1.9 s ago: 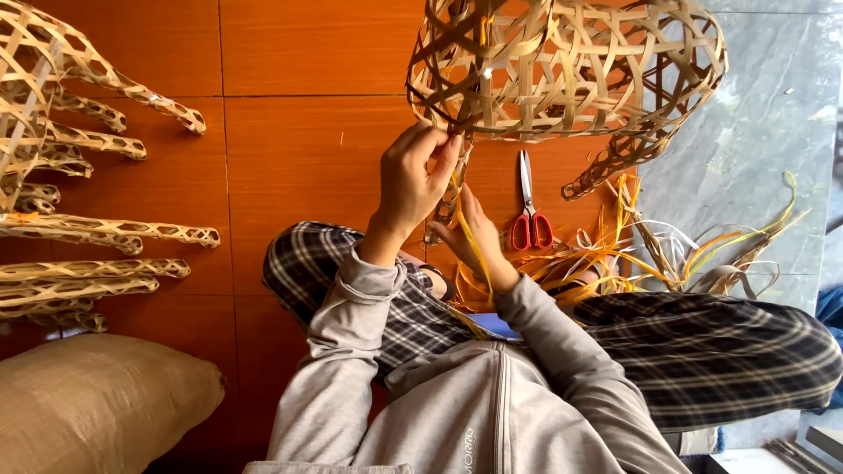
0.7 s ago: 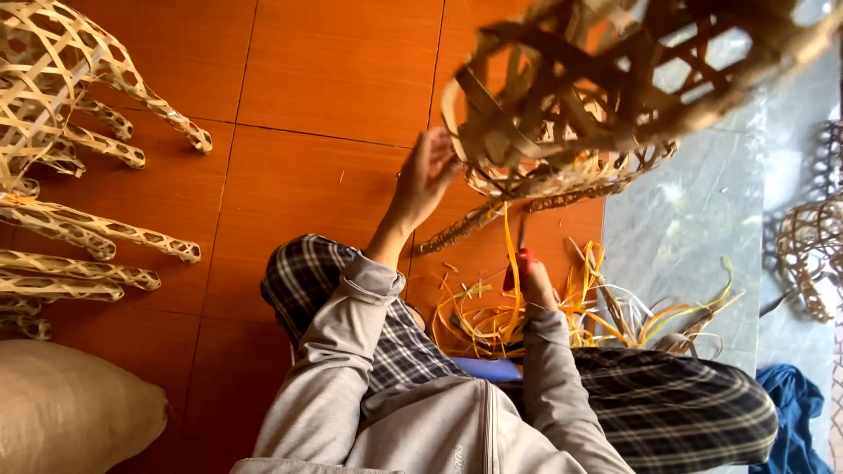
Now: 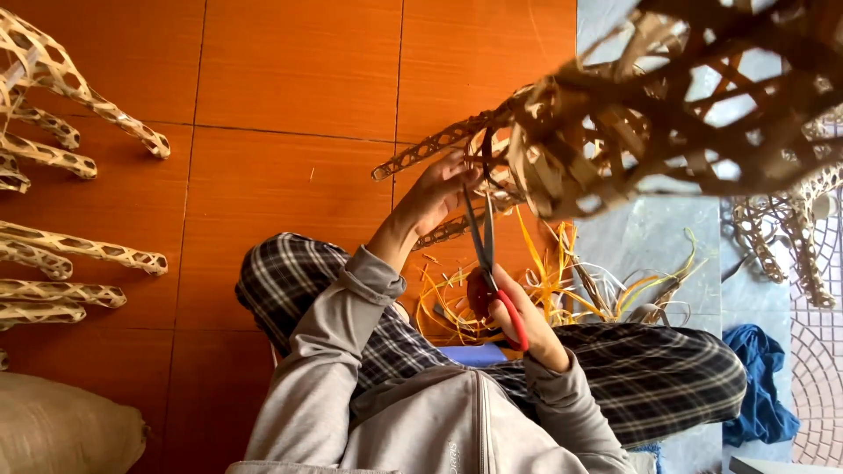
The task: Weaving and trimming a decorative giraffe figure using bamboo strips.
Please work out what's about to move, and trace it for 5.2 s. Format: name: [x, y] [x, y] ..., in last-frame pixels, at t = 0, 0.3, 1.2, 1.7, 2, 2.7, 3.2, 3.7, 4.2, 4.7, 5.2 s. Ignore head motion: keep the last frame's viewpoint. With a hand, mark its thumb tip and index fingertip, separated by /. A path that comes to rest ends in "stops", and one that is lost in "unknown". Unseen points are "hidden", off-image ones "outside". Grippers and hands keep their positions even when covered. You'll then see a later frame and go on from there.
woven bamboo giraffe figure: [580, 145] [562, 150] [535, 118] [462, 63] [475, 52] [517, 76] [508, 82] [505, 83] [480, 86] [488, 92] [488, 92]
red-handled scissors: [490, 276] [510, 263] [514, 255] [499, 253] [487, 251] [497, 229] [502, 235] [507, 233] [509, 207] [500, 176] [501, 215]
long yellow binding strip: [529, 240] [539, 263] [567, 239] [511, 218] [548, 210] hidden hidden hidden [544, 225] [551, 235] [561, 247]
left hand: [473, 175]/[484, 147] [470, 186]/[474, 140] [476, 190]/[461, 132] [417, 163]/[409, 141] [410, 158]/[405, 132] [466, 189]/[432, 142] [462, 191]/[436, 152] [459, 191]/[435, 154] [441, 190]/[450, 179] [496, 204]/[500, 195] [528, 245]/[529, 229]
right hand: [492, 302]/[473, 278] [525, 294]/[490, 280] [526, 280]/[490, 275] [469, 266]/[483, 241] [453, 257]/[472, 235] [479, 218]/[472, 218] [485, 218]/[474, 230] [488, 214]/[479, 214] [476, 213]/[478, 217] [482, 215]/[481, 208] [485, 208]/[500, 195]

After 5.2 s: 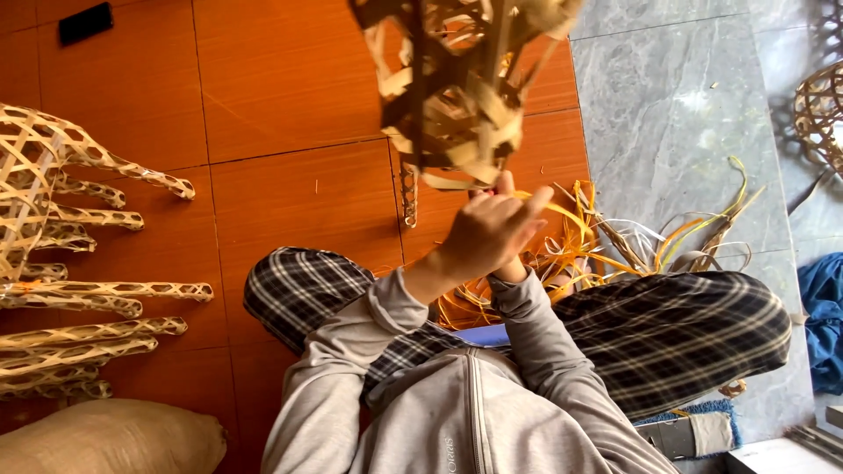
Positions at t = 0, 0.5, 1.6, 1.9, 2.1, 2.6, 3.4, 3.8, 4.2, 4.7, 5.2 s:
woven bamboo giraffe figure: [448, 72] [452, 84] [470, 95] [464, 99] [461, 98] [456, 79] [484, 116] [489, 96] [486, 107] [489, 108] [495, 70]
red-handled scissors: [493, 190] [525, 182] [518, 237] stops
left hand: [526, 215]/[523, 198] [417, 158]/[404, 131] [425, 151]/[398, 97] [421, 156]/[394, 93] [417, 159]/[395, 100] [420, 169]/[397, 117] [437, 191]/[414, 136] [417, 175]/[409, 151] [409, 167]/[417, 154] [390, 157]/[399, 143] [435, 184]/[430, 149]
right hand: [486, 183]/[499, 168] [509, 184]/[519, 172] [530, 153]/[495, 156] [528, 173]/[506, 163] [539, 164]/[506, 164] [537, 141]/[552, 55] [578, 156]/[582, 137] [453, 186]/[446, 184] [470, 216]/[478, 210] [524, 185]/[548, 158] [435, 234]/[448, 186]

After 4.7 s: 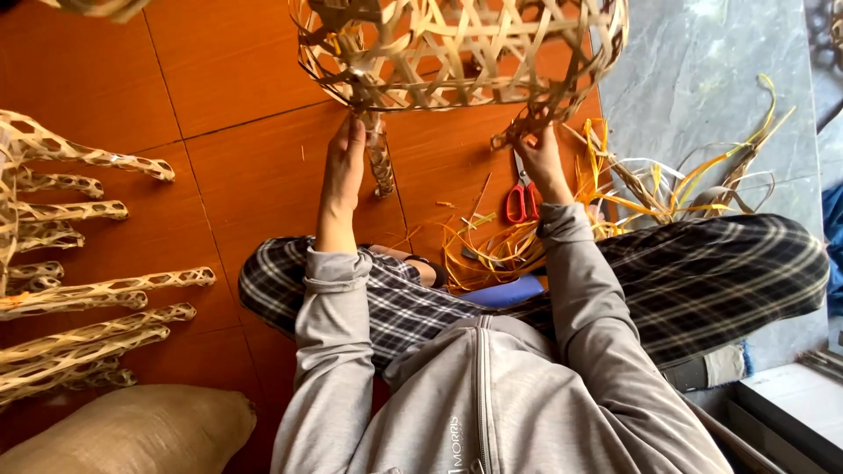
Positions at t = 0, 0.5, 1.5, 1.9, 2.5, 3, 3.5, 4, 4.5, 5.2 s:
woven bamboo giraffe figure: [461, 50] [461, 1] [434, 15] [436, 29] [463, 52] [440, 21] outside outside outside [418, 21]
red-handled scissors: [522, 184] [522, 184] [522, 184] [522, 184] [522, 184] [522, 184] [522, 184] [522, 184] [513, 187] [528, 138]
left hand: [356, 121]/[366, 102] [408, 146]/[399, 106] [421, 175]/[379, 121] [425, 169]/[383, 112] [419, 164]/[386, 129] [415, 160]/[375, 132] [415, 173]/[375, 137] [419, 176]/[372, 138] [405, 176]/[363, 139] [370, 194]/[341, 154]
right hand: [510, 133]/[534, 100] [416, 200]/[422, 147] [490, 152]/[482, 144] [487, 140]/[476, 132] [470, 179]/[489, 137] [480, 168]/[490, 131] [500, 145]/[501, 145] [512, 140]/[494, 142] [510, 190]/[521, 181] [508, 144]/[518, 131]

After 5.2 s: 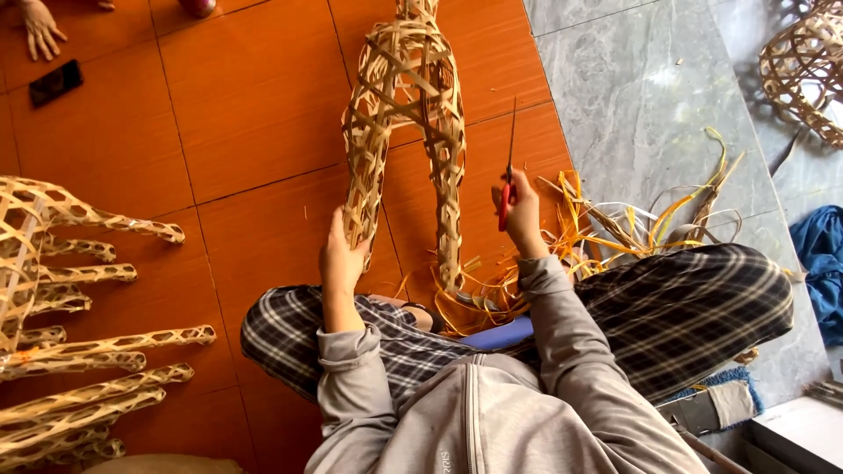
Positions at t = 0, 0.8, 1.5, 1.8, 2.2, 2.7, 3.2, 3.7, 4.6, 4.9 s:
woven bamboo giraffe figure: [404, 90] [433, 96] [432, 97] [433, 96] [438, 96] [441, 96] [413, 69] [462, 104] [409, 89] [433, 115]
red-handled scissors: [508, 180] [495, 90] [496, 93] [514, 84] [520, 110] [540, 105] [506, 219] [493, 233] stops
left hand: [368, 239]/[341, 204] [370, 237]/[354, 202] [371, 237]/[352, 202] [373, 238]/[355, 204] [374, 240]/[356, 204] [382, 237]/[363, 207] [401, 202]/[388, 190] [409, 198]/[399, 180] [441, 222]/[413, 181] [471, 255]/[447, 216]
right hand: [493, 188]/[502, 176] [491, 100]/[498, 86] [495, 98]/[507, 92] [496, 111]/[520, 86] [501, 129]/[532, 125] [519, 122]/[541, 127] [505, 230]/[507, 225] [471, 227]/[490, 182] [473, 215]/[482, 194] [464, 157]/[487, 122]

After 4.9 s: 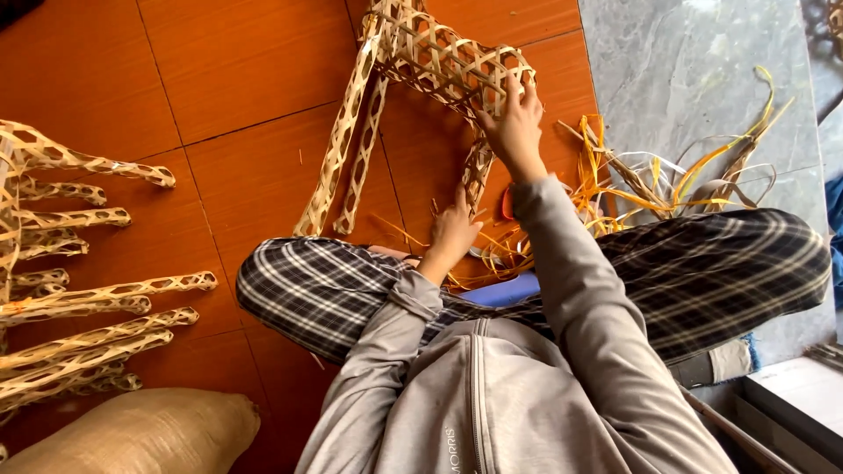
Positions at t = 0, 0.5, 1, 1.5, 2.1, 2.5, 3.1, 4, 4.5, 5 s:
woven bamboo giraffe figure: [448, 63] [450, 51] [457, 57] [452, 55] [420, 68] [409, 73] [400, 77] [391, 78] stops
left hand: [480, 223]/[457, 180] [474, 220]/[453, 182] [460, 220]/[451, 180] [465, 218]/[442, 182] [478, 166]/[448, 153] [487, 175]/[476, 156] [484, 158]/[469, 150] [463, 128]/[460, 133] [397, 108]/[372, 86] [343, 149]/[325, 140]
right hand: [481, 115]/[509, 75] [484, 101]/[512, 67] [488, 95]/[515, 64] [487, 86]/[515, 52] [472, 195]/[454, 199] [451, 224]/[440, 227] [449, 240]/[445, 239] [434, 267]/[436, 263] [461, 214]/[460, 188] [451, 207]/[454, 178]

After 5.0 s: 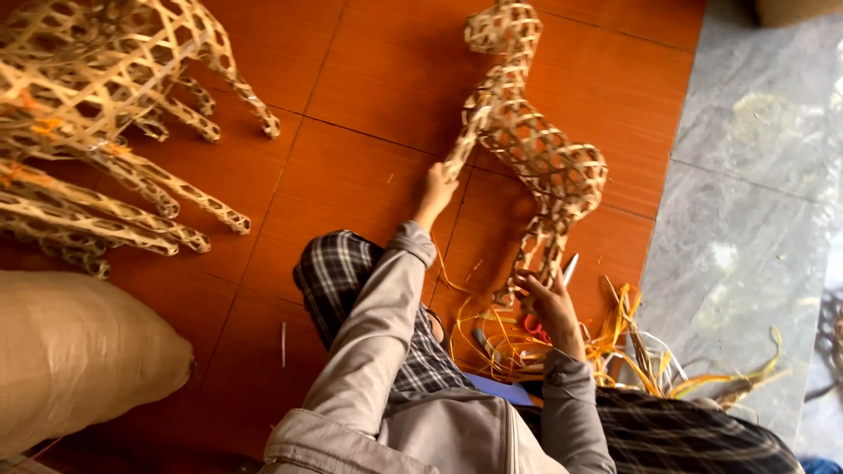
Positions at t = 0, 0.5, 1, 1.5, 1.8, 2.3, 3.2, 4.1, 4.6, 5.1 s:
woven bamboo giraffe figure: [537, 151] [615, 125] [628, 181] [565, 187] [572, 170] [576, 179] [543, 215] [577, 176] [600, 159] [616, 160]
left hand: [461, 180]/[451, 165] [480, 200]/[469, 190] [482, 221]/[474, 208] [502, 202]/[502, 181] [507, 192]/[513, 170] [484, 160]/[490, 166] [442, 153]/[465, 145] [481, 173]/[481, 160] [529, 169]/[531, 149] [540, 183]/[539, 174]
right hand: [531, 276]/[542, 255] [567, 251]/[574, 245] [566, 259]/[577, 250] [574, 254]/[581, 250] [578, 250]/[585, 252] [576, 241]/[581, 241] [607, 229]/[619, 214] [610, 242]/[623, 235] [603, 234]/[624, 218] [610, 229]/[616, 226]

